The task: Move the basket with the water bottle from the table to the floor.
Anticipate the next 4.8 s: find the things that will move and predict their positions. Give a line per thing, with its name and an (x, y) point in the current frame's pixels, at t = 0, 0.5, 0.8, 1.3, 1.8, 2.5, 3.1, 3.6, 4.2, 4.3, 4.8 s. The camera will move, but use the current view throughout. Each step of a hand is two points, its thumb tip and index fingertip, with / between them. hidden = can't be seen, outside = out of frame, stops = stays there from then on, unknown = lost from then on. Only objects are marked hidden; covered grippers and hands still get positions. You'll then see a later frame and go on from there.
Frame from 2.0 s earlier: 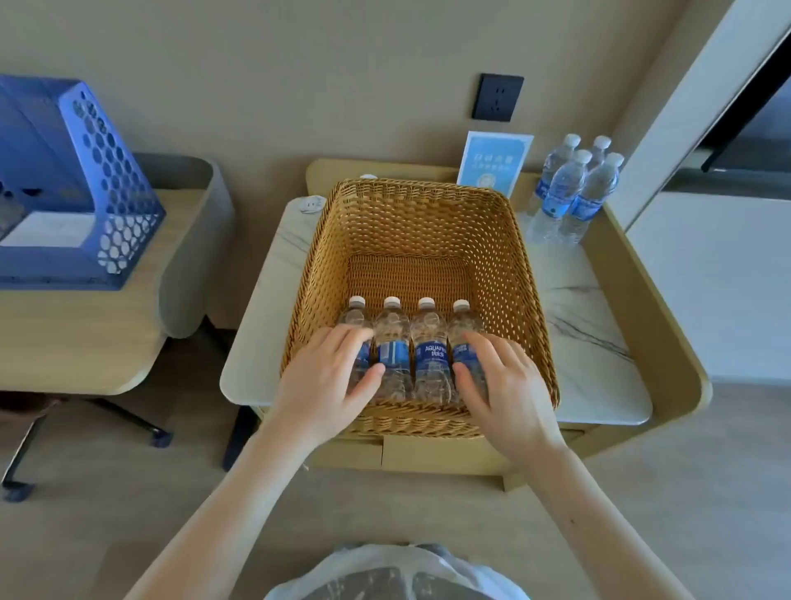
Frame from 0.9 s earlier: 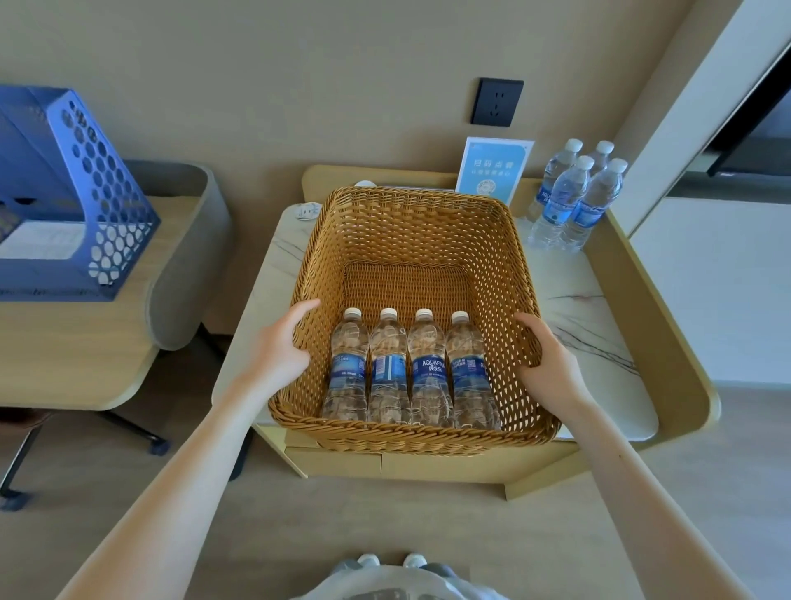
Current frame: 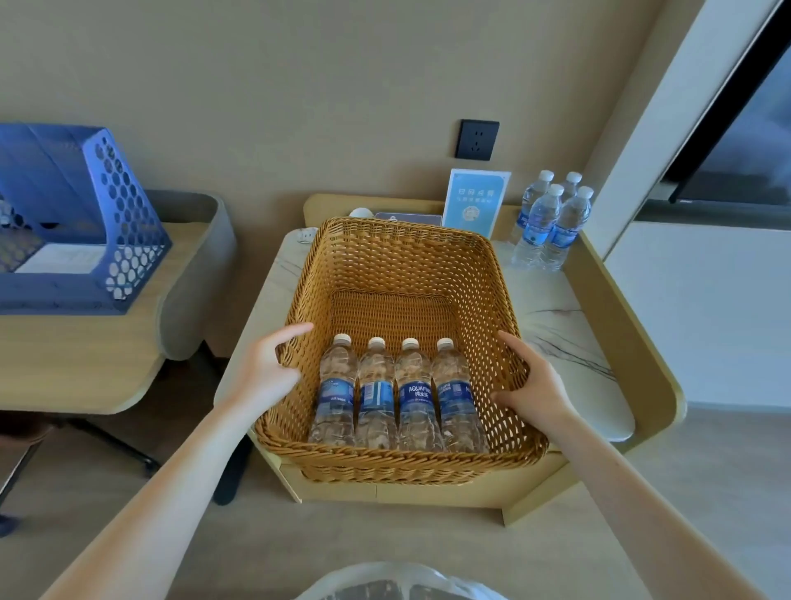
brown wicker basket: (400, 344) (342, 356) (243, 393) outside outside hidden hidden hidden hidden hidden hidden
clear water bottle with blue label: (335, 392) (282, 426) (188, 496) outside outside hidden hidden hidden hidden hidden hidden
clear water bottle with blue label: (376, 395) (328, 415) (244, 464) outside outside outside hidden hidden hidden hidden hidden
clear water bottle with blue label: (415, 395) (371, 404) (289, 436) outside outside outside hidden hidden hidden hidden hidden
clear water bottle with blue label: (455, 396) (411, 395) (329, 413) (35, 565) outside outside hidden hidden hidden hidden hidden
left hand: (297, 373)/(313, 321) (222, 419)/(233, 356) (109, 515)/(98, 441) outside unknown
right hand: (488, 397)/(499, 333) (445, 379)/(439, 318) (369, 383)/(343, 323) (123, 472)/(46, 433) outside outside unknown

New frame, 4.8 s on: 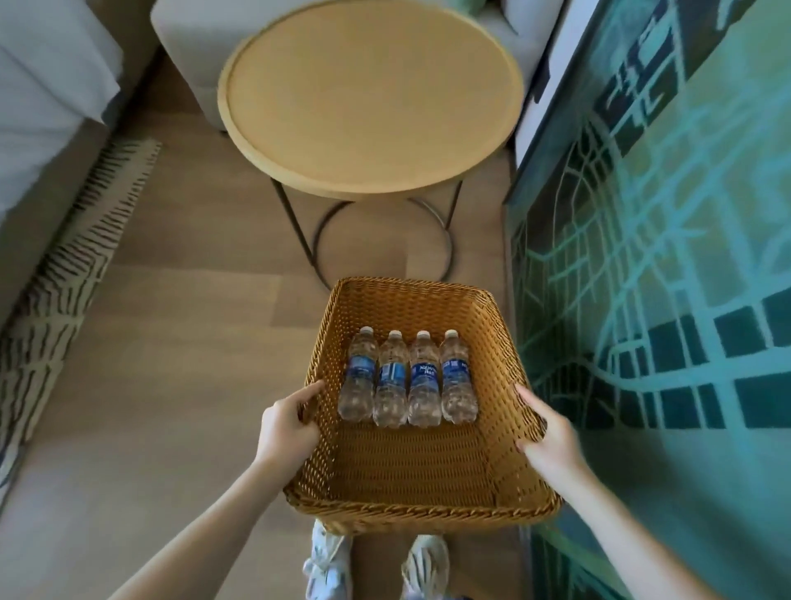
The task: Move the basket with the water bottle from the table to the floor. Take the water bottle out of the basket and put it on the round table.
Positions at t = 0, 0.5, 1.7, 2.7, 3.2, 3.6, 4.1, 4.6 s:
brown wicker basket: (418, 398) (414, 372) (409, 396) (408, 402) stops
clear water bottle with blue label: (360, 372) (372, 360) (372, 370) stops
clear water bottle with blue label: (456, 374) (445, 358) (444, 369) stops
left hand: (306, 427)/(322, 383) (338, 400)/(343, 369) (347, 431)/(341, 404) unknown
right hand: (519, 443)/(513, 382) (485, 405)/(479, 367) (462, 431)/(473, 406) unknown

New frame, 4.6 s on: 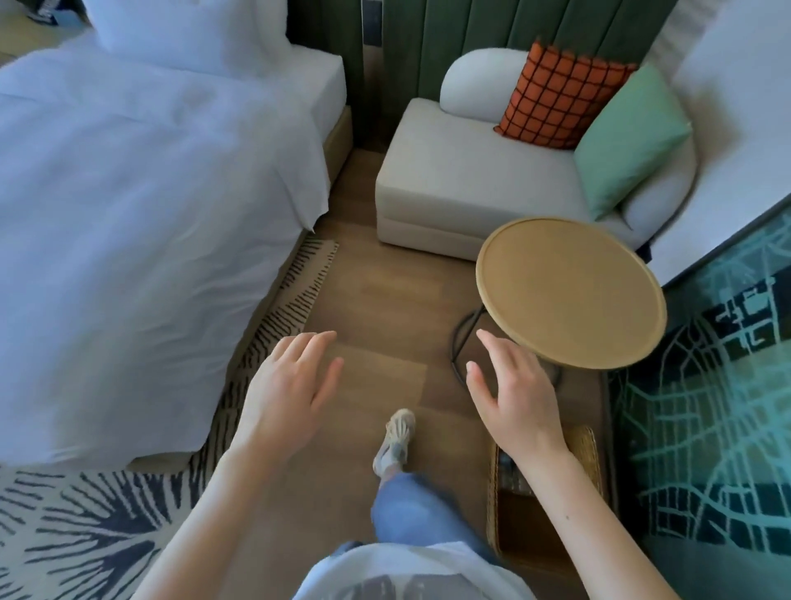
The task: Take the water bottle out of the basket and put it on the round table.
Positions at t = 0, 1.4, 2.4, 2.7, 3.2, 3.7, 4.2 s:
left hand: (338, 358)/(332, 341) (544, 250)/(550, 264) (640, 448)/(634, 444) (568, 443)/(570, 441) (544, 455)/(542, 453) (542, 461)/(554, 459) (534, 456)/(553, 455)
right hand: (474, 364)/(480, 338) (551, 360)/(579, 387) (654, 500)/(668, 509) (587, 490)/(599, 494) (559, 482)/(568, 482) (561, 477)/(576, 479) (554, 478)/(569, 480)

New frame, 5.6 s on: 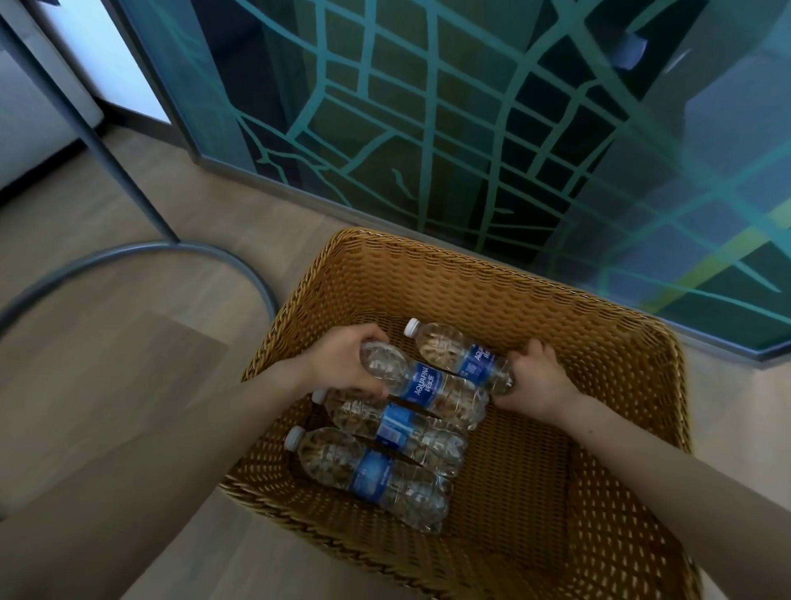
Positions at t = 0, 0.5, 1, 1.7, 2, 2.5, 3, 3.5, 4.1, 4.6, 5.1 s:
clear water bottle with blue label: (423, 385) (431, 369) (431, 361) outside hidden hidden hidden hidden hidden hidden hidden
clear water bottle with blue label: (471, 361) (481, 364) (485, 347) outside hidden hidden hidden hidden hidden hidden hidden
left hand: (384, 397)/(387, 350) (414, 349)/(404, 326) (423, 342)/(409, 325) outside unknown
right hand: (492, 396)/(505, 369) (501, 404)/(510, 374) (498, 396)/(511, 363) (510, 2)/outside unknown

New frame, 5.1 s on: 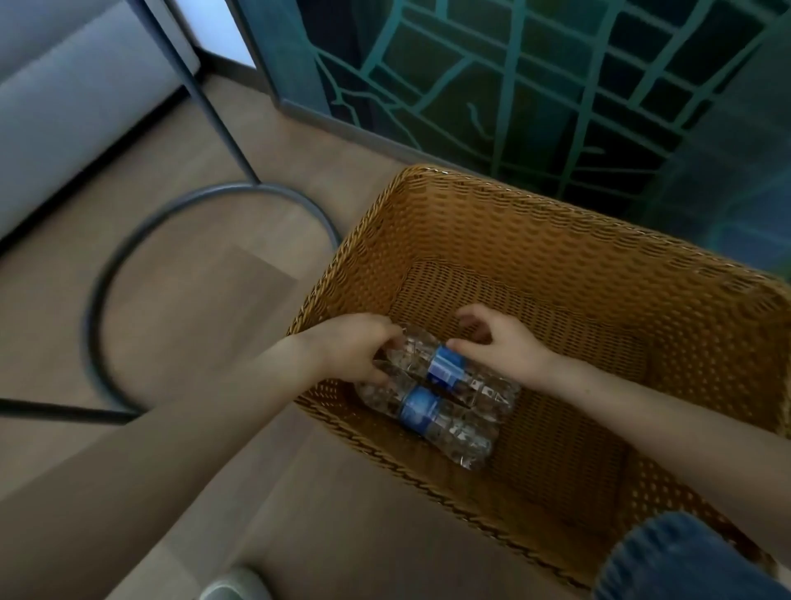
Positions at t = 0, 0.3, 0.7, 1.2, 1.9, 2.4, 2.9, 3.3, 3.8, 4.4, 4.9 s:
clear water bottle with blue label: (420, 411) (421, 410) (428, 396) (439, 391) (471, 391) (472, 355) (528, 113) hidden hidden hidden hidden
clear water bottle with blue label: (450, 369) (446, 364) (469, 344) (475, 343) (513, 328) (549, 264) outside hidden hidden hidden hidden
left hand: (390, 381)/(399, 348) (367, 400)/(390, 362) (386, 389)/(399, 356) (390, 397)/(407, 354) (433, 386)/(444, 336) (444, 343)/(460, 288) (502, 81)/outside unknown
right hand: (446, 341)/(450, 312) (443, 393)/(442, 350) (469, 373)/(472, 326) (476, 377)/(482, 344) (501, 358)/(510, 329) (523, 303)/(537, 263) (631, 118)/(670, 48) unknown

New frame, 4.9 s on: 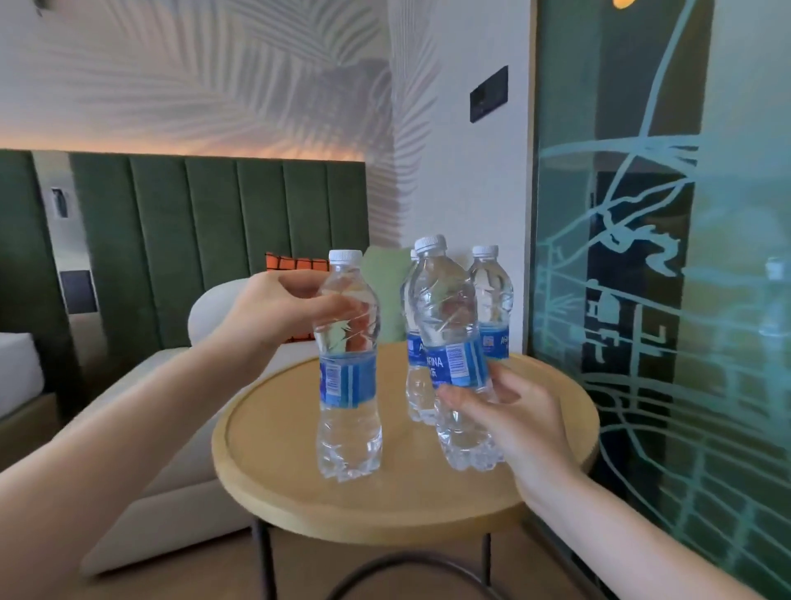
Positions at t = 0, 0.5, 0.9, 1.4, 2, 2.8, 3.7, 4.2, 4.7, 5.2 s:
clear water bottle with blue label: (347, 374) (367, 364) (366, 360) stops
clear water bottle with blue label: (454, 358) (468, 360) (467, 369) (464, 344) stops
left hand: (360, 308)/(359, 293) (370, 308)/(374, 291) (368, 312)/(370, 295) (287, 126)/(294, 143) outside/(80, 70) outside/(92, 84) (175, 90)/(190, 152) (206, 152)/(226, 188) (216, 180)/(241, 214) (266, 249)/(293, 262)
right hand: (438, 396)/(448, 364) (447, 402)/(459, 362) (437, 404)/(460, 367) (531, 111)/(538, 134) outside outside (382, 58)/(415, 72) (252, 150)/(282, 136) (244, 186)/(288, 193) (323, 327)/(400, 330)

